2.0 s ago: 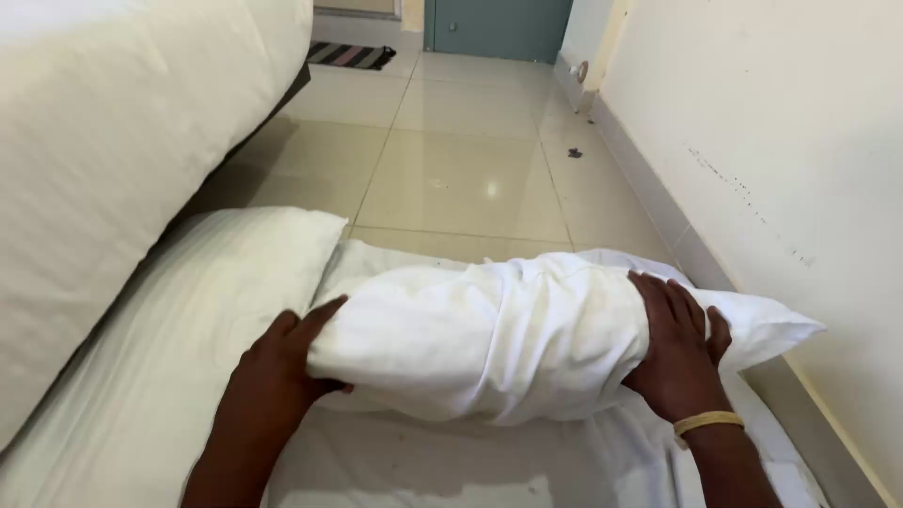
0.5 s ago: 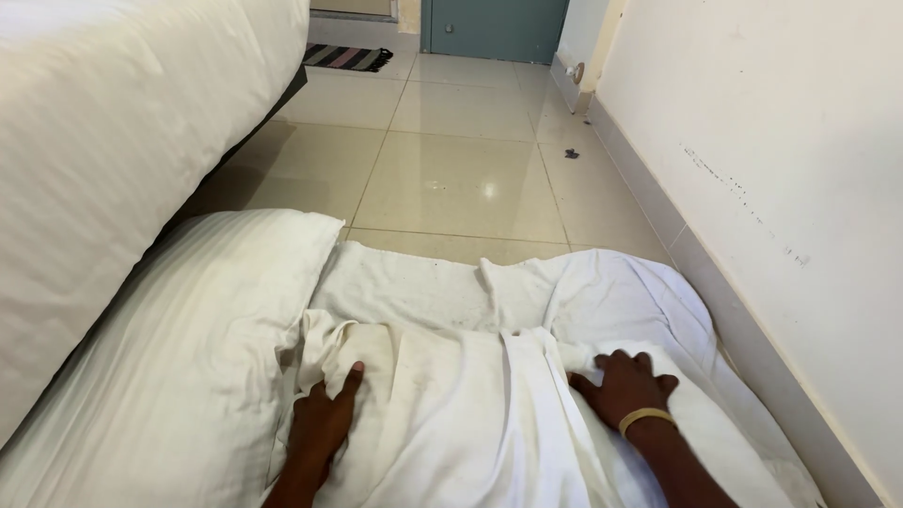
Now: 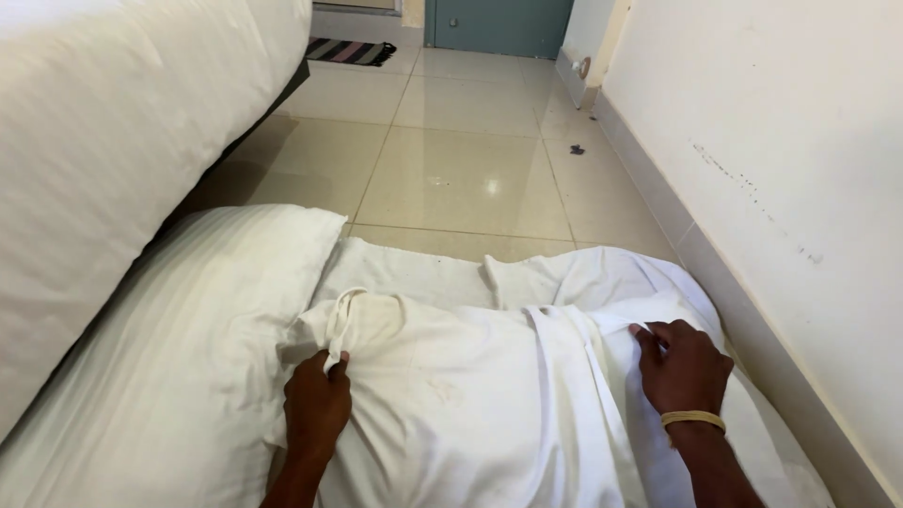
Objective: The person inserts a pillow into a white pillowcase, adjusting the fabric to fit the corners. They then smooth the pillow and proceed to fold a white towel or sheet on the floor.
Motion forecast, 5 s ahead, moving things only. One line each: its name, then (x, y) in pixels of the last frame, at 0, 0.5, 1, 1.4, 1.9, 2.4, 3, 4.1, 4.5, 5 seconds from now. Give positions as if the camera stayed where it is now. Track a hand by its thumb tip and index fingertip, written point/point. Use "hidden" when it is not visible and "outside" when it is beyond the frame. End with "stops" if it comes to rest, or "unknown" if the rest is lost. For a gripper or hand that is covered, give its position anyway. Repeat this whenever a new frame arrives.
white pillow: (621, 409) (639, 321) (658, 348) (649, 354) (671, 364) (688, 353) (653, 329) (645, 366) (644, 373) (652, 418)
white pillowcase: (459, 402) (448, 323) (479, 349) (471, 353) (503, 371) (496, 376) (482, 348) (483, 383) (484, 384) (475, 402)
left hand: (343, 355)/(337, 359) (297, 325)/(290, 337) (407, 374)/(355, 287) (452, 397)/(393, 307) (428, 426)/(383, 276) (345, 368)/(347, 299) (295, 370)/(335, 320) (397, 479)/(403, 336) (335, 441)/(389, 350) (375, 382)/(339, 344)
right hand: (635, 331)/(649, 340) (703, 290)/(709, 294) (680, 353)/(702, 356) (652, 352)/(675, 322) (652, 380)/(653, 289) (668, 354)/(672, 321) (650, 350)/(653, 324) (635, 388)/(627, 311) (623, 398)/(634, 318) (650, 397)/(645, 366)

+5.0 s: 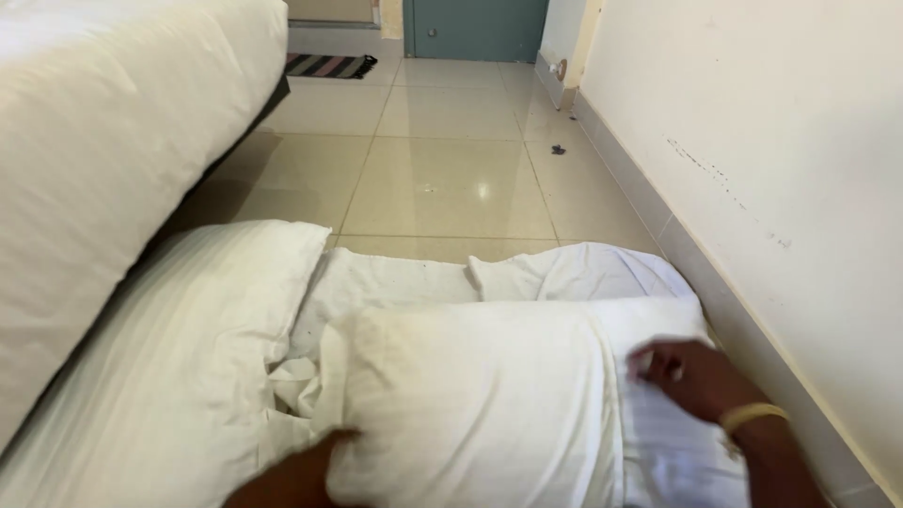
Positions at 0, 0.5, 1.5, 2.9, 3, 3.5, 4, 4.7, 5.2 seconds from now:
white pillow: (635, 409) (619, 410) (626, 397) (641, 324) (647, 330) (656, 359) (656, 357) (651, 346) (653, 335)
white pillowcase: (466, 402) (474, 399) (472, 397) (462, 353) (465, 352) (494, 366) (489, 369) (481, 366) (491, 349)
left hand: (366, 386)/(331, 351) (370, 379)/(355, 386) (332, 378)/(321, 387) (310, 436)/(300, 429) (306, 423)/(292, 421) (370, 397)/(325, 309) (390, 440)/(348, 284) (387, 434)/(318, 289) (394, 414)/(347, 292)
right hand: (635, 390)/(630, 360) (606, 336)/(616, 330) (640, 303)/(632, 297) (607, 370)/(653, 260) (614, 363)/(651, 261) (629, 395)/(632, 302) (621, 388)/(638, 296) (627, 354)/(643, 307) (637, 344)/(648, 306)

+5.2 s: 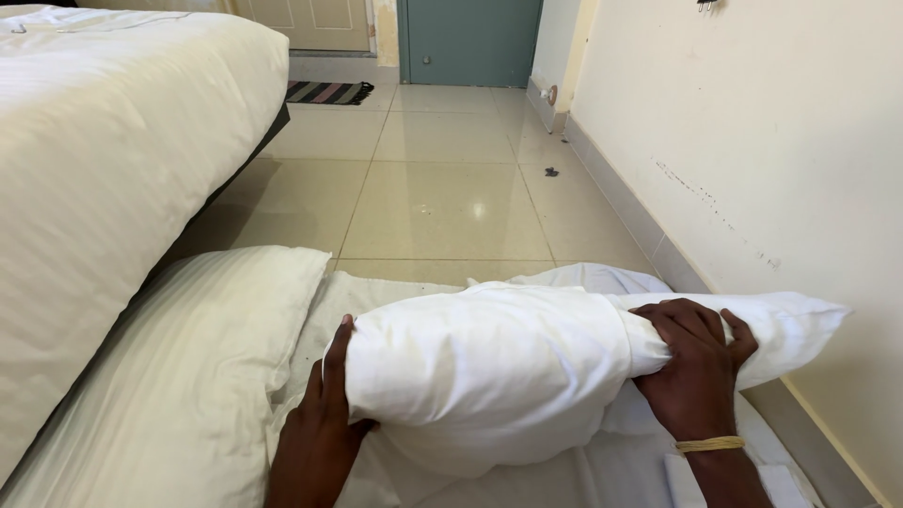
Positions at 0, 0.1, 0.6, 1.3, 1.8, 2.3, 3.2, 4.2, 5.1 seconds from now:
white pillow: (638, 350) (642, 350) (594, 352) (596, 360) (586, 379) (573, 362) (555, 382) (556, 378) (607, 340)
white pillowcase: (483, 370) (483, 364) (457, 363) (457, 383) (445, 394) (444, 380) (424, 400) (432, 404) (453, 380)
left hand: (390, 439)/(341, 320) (384, 437)/(341, 321) (366, 434)/(345, 327) (388, 455)/(353, 327) (382, 489)/(324, 341) (388, 448)/(382, 357) (355, 417)/(331, 411) (366, 410)/(329, 371) (331, 421)/(336, 376)
right hand: (625, 358)/(633, 321) (631, 355)/(637, 321) (595, 368)/(598, 316) (573, 400)/(583, 315) (580, 421)/(580, 322) (579, 376)/(562, 335) (543, 360)/(562, 332) (573, 335)/(576, 334) (589, 381)/(637, 309)

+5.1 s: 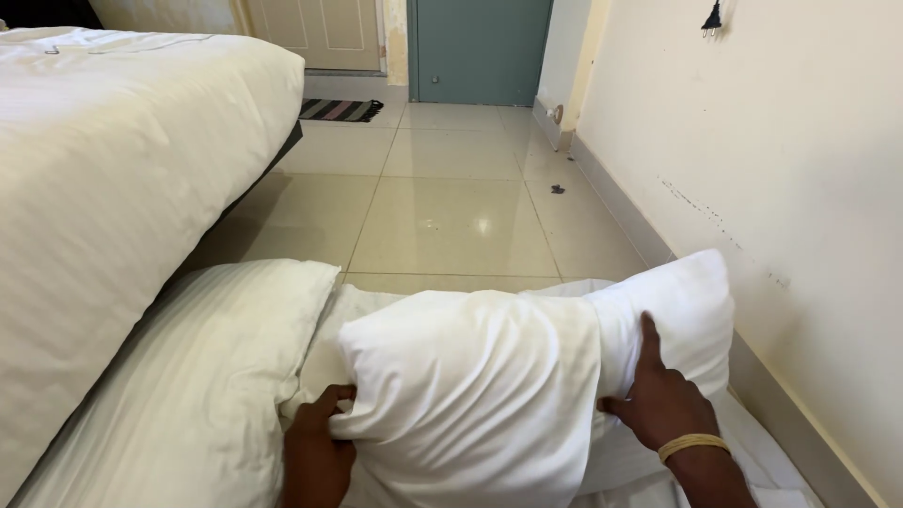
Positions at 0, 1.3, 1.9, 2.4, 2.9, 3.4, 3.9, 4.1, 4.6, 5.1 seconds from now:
white pillow: (621, 360) (617, 382) (611, 373) (609, 386) (606, 368) (590, 371) (575, 393) (576, 392) (577, 387) (575, 373)
white pillowcase: (466, 395) (459, 409) (440, 411) (463, 423) (459, 386) (447, 400) (443, 422) (442, 418) (441, 412) (437, 384)
left hand: (344, 433)/(351, 388) (363, 393)/(314, 328) (303, 390)/(271, 376) (414, 488)/(375, 334) (403, 451)/(358, 330) (389, 453)/(344, 338) (433, 492)/(411, 336) (408, 500)/(394, 353) (406, 495)/(385, 349) (390, 443)/(394, 371)
right hand: (602, 401)/(651, 330) (587, 408)/(605, 319) (589, 407)/(609, 331) (592, 420)/(589, 340) (592, 376)/(605, 335) (589, 379)/(593, 346) (548, 421)/(548, 332) (565, 420)/(554, 345) (581, 400)/(576, 347) (579, 387)/(586, 359)

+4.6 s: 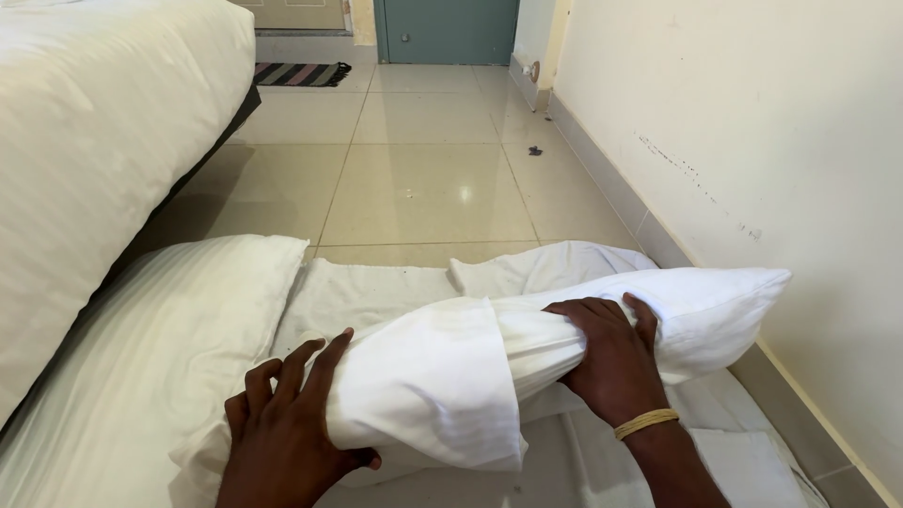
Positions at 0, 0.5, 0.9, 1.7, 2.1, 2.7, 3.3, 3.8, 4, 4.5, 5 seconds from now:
white pillow: (553, 353) (551, 338) (549, 345) (571, 387) (575, 385) (580, 381) (587, 374) (586, 341) (575, 356) (570, 352) (593, 347)
white pillowcase: (412, 388) (407, 359) (398, 386) (406, 408) (405, 411) (413, 406) (412, 405) (416, 381) (417, 384) (417, 387) (437, 380)
left hand: (379, 475)/(349, 326) (359, 423)/(359, 349) (420, 482)/(378, 384) (347, 394)/(337, 407) (330, 451)/(304, 462) (348, 377)/(340, 384) (343, 381)/(317, 369) (386, 384)/(303, 340) (390, 394)/(311, 334) (372, 385)/(287, 345) (415, 352)/(369, 310)
right hand: (558, 365)/(551, 312) (555, 352)/(562, 324) (547, 454)/(534, 361) (521, 350)/(527, 319) (523, 339)/(523, 332) (516, 336)/(511, 331) (528, 317)/(516, 314) (549, 286)/(534, 276) (555, 298)/(543, 288) (558, 295)/(544, 291) (563, 306)/(564, 312)

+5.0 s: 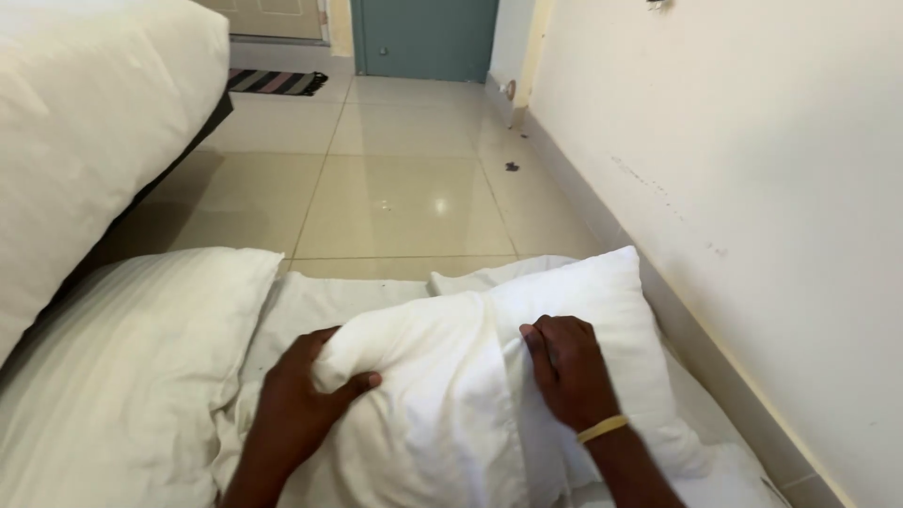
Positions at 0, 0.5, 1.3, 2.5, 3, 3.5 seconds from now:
white pillow: (564, 367) (568, 370) (586, 387) (571, 392) (562, 380) (562, 328)
white pillowcase: (409, 402) (430, 397) (409, 408) (387, 409) (402, 372) (415, 342)
left hand: (387, 373)/(339, 330) (395, 385)/(398, 346) (356, 386)/(321, 318) (290, 376)/(271, 371) unknown
right hand: (536, 326)/(536, 331) (552, 325)/(559, 265) (527, 330)/(536, 310) (535, 310)/(538, 313) (548, 306)/(546, 309) (588, 288)/(587, 290)

